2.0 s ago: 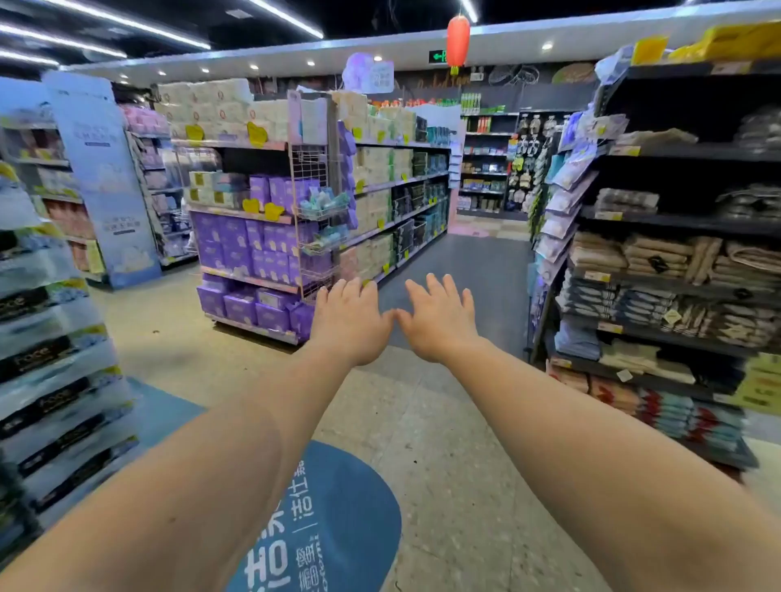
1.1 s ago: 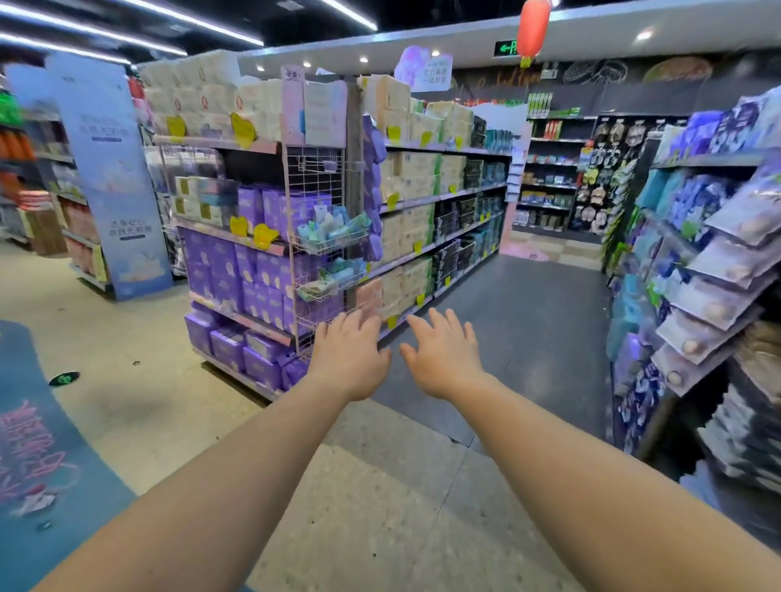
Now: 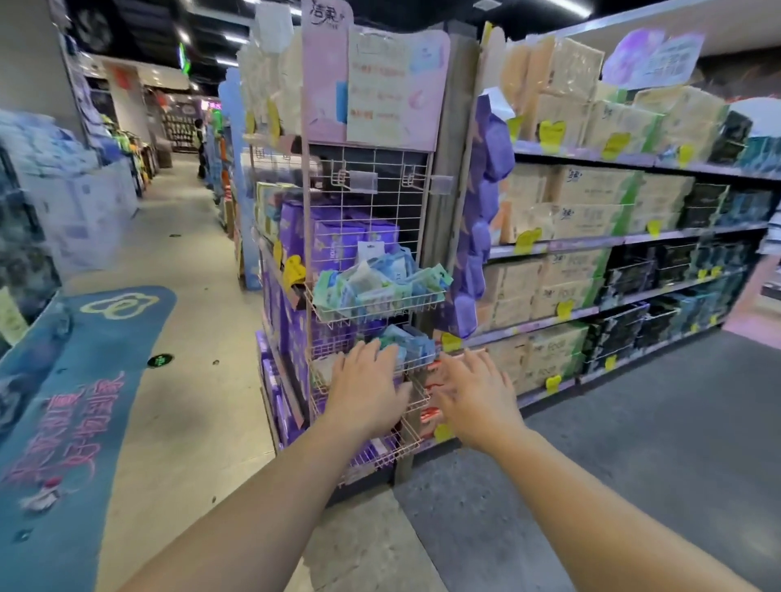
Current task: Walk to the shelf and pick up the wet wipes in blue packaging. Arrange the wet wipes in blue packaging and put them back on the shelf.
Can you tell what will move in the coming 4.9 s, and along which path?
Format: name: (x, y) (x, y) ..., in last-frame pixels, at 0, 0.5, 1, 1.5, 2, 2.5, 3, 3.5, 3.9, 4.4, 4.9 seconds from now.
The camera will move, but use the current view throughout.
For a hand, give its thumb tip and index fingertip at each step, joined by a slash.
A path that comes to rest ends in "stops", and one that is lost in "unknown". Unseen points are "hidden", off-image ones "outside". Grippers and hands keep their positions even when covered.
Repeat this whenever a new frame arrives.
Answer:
blue EDI wet wipes pack: hidden hidden hidden (368, 267) (361, 241) (320, 245) (320, 247) (317, 246) (303, 245) (297, 252) (308, 249)
white and green wipes pack: hidden (363, 284) (363, 284) (363, 284) (363, 284) (359, 281) (370, 265) (367, 276) stops
left hand: (410, 376)/(393, 337) (413, 308)/(398, 288) (391, 279)/(373, 263) (356, 271)/(340, 248) (358, 251)/(351, 246) (321, 250)/(314, 250) (321, 250)/(316, 249) (318, 247)/(310, 247) (304, 247)/(298, 247) (296, 253)/(291, 253) (307, 252)/(306, 249)
right hand: (434, 384)/(441, 349) (423, 312)/(423, 292) (408, 272)/(401, 258) (378, 264)/(372, 256) (363, 219)/(365, 223) (368, 282)/(362, 276) (371, 250)/(368, 248) (372, 275)/(374, 272) (341, 263)/(333, 259) (337, 283)/(313, 274) (345, 250)/(340, 248)

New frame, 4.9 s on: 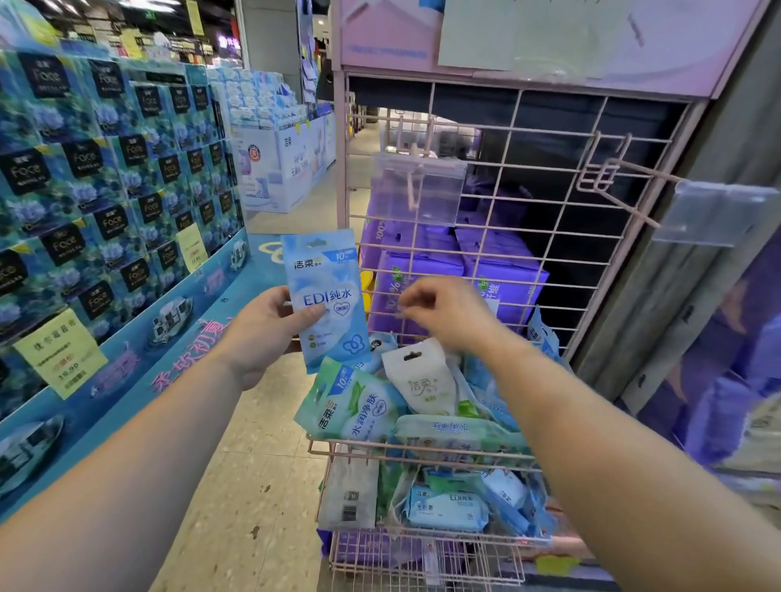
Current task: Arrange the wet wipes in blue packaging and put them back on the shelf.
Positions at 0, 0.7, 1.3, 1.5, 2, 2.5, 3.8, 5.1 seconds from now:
blue EDI wet wipes pack: (327, 299) (425, 278) (499, 296) (486, 289) (453, 293) (417, 283) (393, 266) (371, 292)
blue EDI wet wipes pack: (542, 338) (561, 352) (580, 292) (560, 305) (490, 306) (451, 281) (441, 261) (424, 288)
green wet wipes pack: (458, 433) (458, 433) (458, 433) (458, 433) (458, 433) (458, 433) (458, 433) (441, 412)
left hand: (321, 305)/(323, 298) (421, 288)/(423, 273) (489, 292)/(498, 279) (478, 281)/(479, 268) (458, 293)/(463, 282) (420, 284)/(429, 271) (402, 267)/(406, 257) (372, 280)/(385, 275)
right hand: (402, 311)/(396, 304) (552, 322)/(569, 340) (583, 239)/(572, 247) (559, 229)/(544, 236) (478, 301)/(462, 282) (492, 411)/(511, 410) (497, 309)/(486, 306) (424, 374)/(414, 320)

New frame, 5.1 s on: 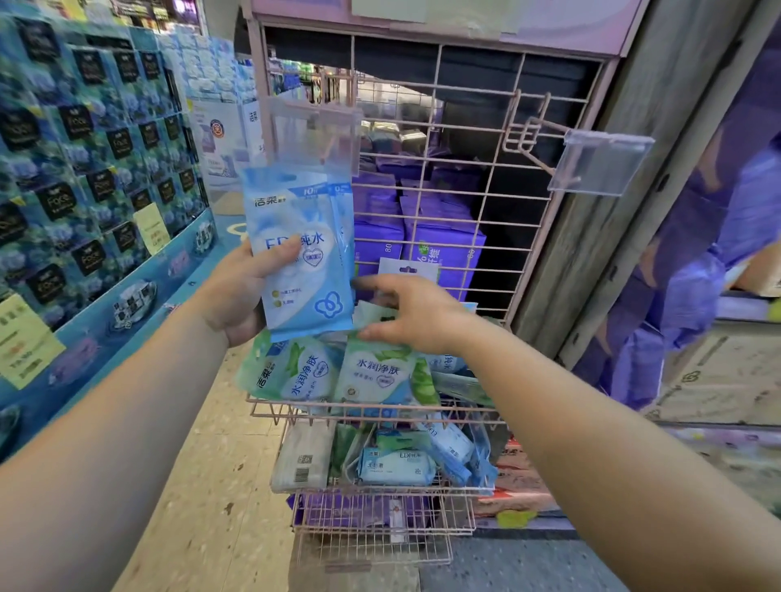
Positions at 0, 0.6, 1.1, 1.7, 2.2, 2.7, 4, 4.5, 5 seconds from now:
blue EDI wet wipes pack: (301, 254) (390, 247) (357, 252) (277, 230) (267, 242) (290, 220) (246, 249) (286, 250) (301, 244)
blue EDI wet wipes pack: (343, 244) (437, 237) (399, 236) (315, 219) (306, 232) (337, 221) (287, 234) (334, 235) (341, 224)
green wet wipes pack: hidden (499, 345) (529, 321) (417, 252) (371, 283) (429, 353) stops
green wet wipes pack: (464, 388) (464, 388) (464, 388) (464, 388) (464, 388) (464, 388) (464, 388) (464, 388) (484, 326)
thick blue and white wipes pack: (447, 361) (447, 361) (447, 361) (447, 361) (447, 361) (445, 332) (367, 251) (360, 271) (360, 271)
left hand: (302, 242)/(316, 237) (394, 240)/(405, 229) (362, 242)/(374, 236) (278, 220)/(294, 217) (268, 230)/(282, 223) (289, 220)/(311, 211) (251, 239)/(266, 230) (289, 242)/(300, 230) (307, 235)/(324, 232)
right hand: (357, 334)/(351, 283) (481, 366)/(515, 355) (539, 326)/(528, 313) (443, 266)/(427, 243) (388, 248)/(381, 225) (439, 346)/(445, 303) (371, 264)/(394, 230) (433, 297)/(435, 273) (501, 324)/(508, 315)

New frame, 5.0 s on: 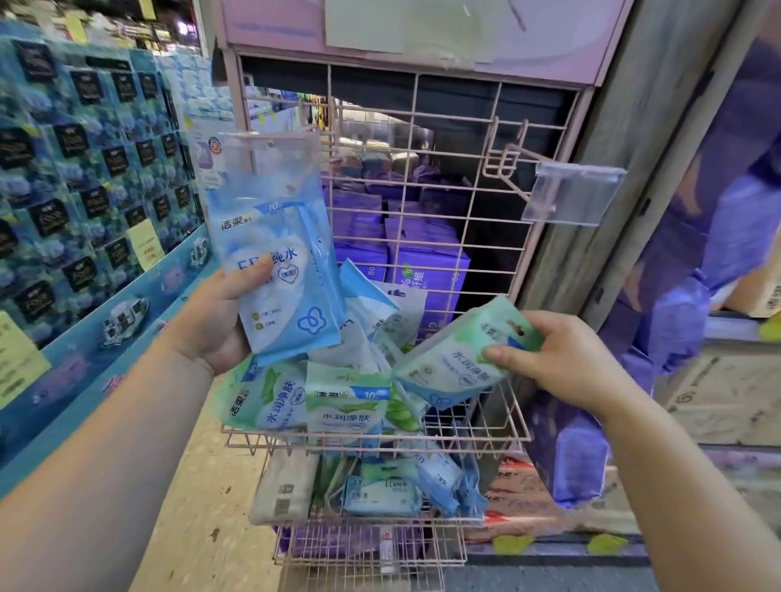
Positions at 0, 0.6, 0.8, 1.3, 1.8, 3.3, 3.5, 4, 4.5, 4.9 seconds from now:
blue EDI wet wipes pack: (275, 271) (246, 269) (226, 282) (212, 268) (321, 289) (478, 363) stops
blue EDI wet wipes pack: (317, 250) (291, 252) (267, 267) (262, 247) (358, 233) (475, 312) (477, 309) stops
green wet wipes pack: (464, 355) (399, 301) (344, 331) (319, 366) (341, 359) stops
blue EDI wet wipes pack: hidden hidden hidden hidden hidden (458, 482) (458, 482) (458, 482) (458, 475) (453, 527)
left hand: (280, 263)/(301, 257) (243, 262)/(266, 244) (235, 274)/(240, 259) (212, 264)/(241, 263) (334, 303)/(344, 274) (480, 379)/(466, 352) (485, 375)/(466, 351) (474, 416)/(474, 377) (407, 500)/(391, 450) (459, 556)/(446, 504)
right hand: (483, 352)/(490, 341) (434, 299)/(437, 293) (368, 323)/(382, 333) (349, 357)/(365, 348) (349, 354)/(384, 222) (479, 364)/(495, 327) (482, 356)/(488, 333) (543, 429)/(536, 435) (467, 490)/(457, 466) (466, 500)/(458, 503)

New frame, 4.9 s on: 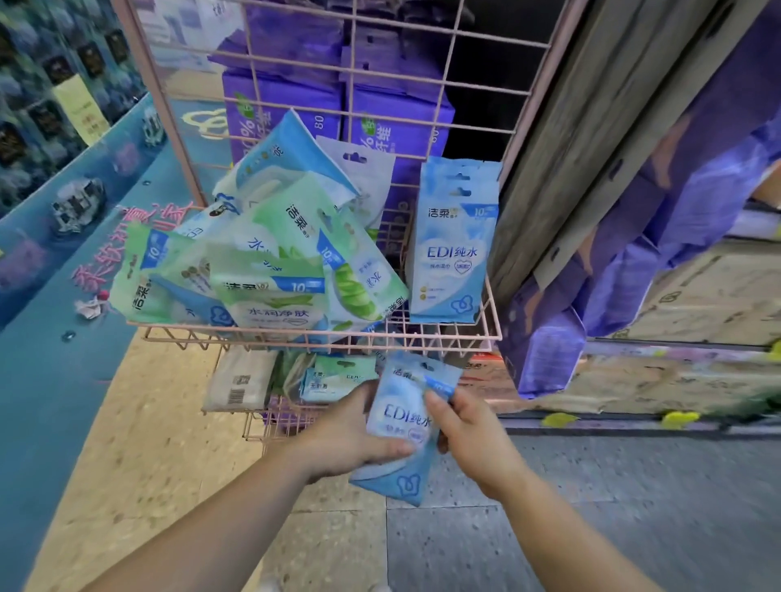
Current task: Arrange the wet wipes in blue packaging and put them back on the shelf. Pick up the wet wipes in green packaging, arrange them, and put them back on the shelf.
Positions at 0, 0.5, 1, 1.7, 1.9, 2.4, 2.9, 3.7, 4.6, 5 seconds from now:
blue EDI wet wipes pack: (405, 425) (325, 399) (346, 405) (433, 364) (457, 257) (467, 273) (465, 266) (458, 289) (428, 281) (428, 281)
blue EDI wet wipes pack: (438, 380) (436, 377) (436, 404) (508, 337) (535, 213) (462, 214) stops
green wet wipes pack: (339, 373) hidden hidden hidden hidden hidden hidden hidden (301, 388) (255, 383)
left hand: (412, 446)/(405, 398) (336, 391)/(337, 385) (358, 395)/(360, 392) (449, 364)/(461, 354) (461, 280)/(449, 238) (453, 297)/(452, 242) (459, 279)/(442, 242) (432, 290)/(416, 235) (308, 412)/(293, 358) (276, 407)/(287, 366)
right hand: (426, 395)/(417, 398) (435, 381)/(435, 383) (465, 411)/(459, 415) (469, 359)/(465, 311) (486, 267)/(496, 203) (461, 277)/(469, 244) (462, 272)/(476, 246) (501, 322)/(505, 336) (359, 402)/(331, 376) (354, 301)/(339, 300)

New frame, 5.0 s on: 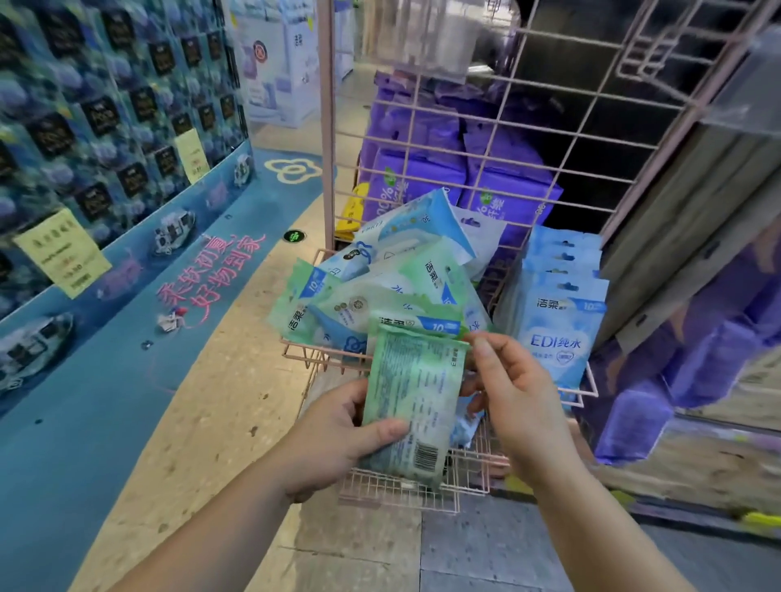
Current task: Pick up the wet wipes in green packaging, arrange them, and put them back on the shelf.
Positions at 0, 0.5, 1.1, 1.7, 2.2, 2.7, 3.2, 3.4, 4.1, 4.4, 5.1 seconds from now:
white and green wipes pack: hidden hidden hidden hidden hidden hidden (488, 323) (488, 323) (431, 308) (432, 314) (454, 316)
green wet wipes pack: (417, 320) (410, 315) (446, 306) (428, 318) (457, 346) (394, 286) (511, 229) (450, 228) (300, 192) (308, 204) hidden
green wet wipes pack: (471, 308) (471, 308) (471, 308) (471, 308) (471, 308) (443, 337) (488, 268) (462, 256) (317, 188) (325, 199) hidden
thick blue and white wipes pack: (417, 226) (417, 226) (417, 226) (417, 226) (417, 226) (417, 226) (417, 226) (417, 226) (417, 226) (414, 232) (507, 231)
green wet wipes pack: (412, 403) (324, 361) (298, 342) (346, 342) (400, 353) (348, 299) (421, 268) (391, 239) (275, 214) (282, 221) (387, 232)
left hand: (404, 428)/(406, 394) (325, 366)/(325, 355) (296, 357)/(335, 315) (335, 295)/(403, 301) (406, 367)/(403, 328) (345, 291)/(372, 297) (428, 273)/(434, 254) (397, 229)/(421, 232) (275, 196)/(309, 188) (288, 212)/(311, 206) (394, 233)/(404, 227)
right hand: (474, 344)/(461, 342) (406, 315)/(427, 317) (444, 310)/(446, 305) (432, 309)/(442, 312) (429, 345)/(417, 339) (460, 347)/(474, 296) (453, 212)/(456, 216) (484, 151)/(450, 177) (430, 315)/(468, 268) (415, 253)/(450, 232) (487, 249)/(524, 236)

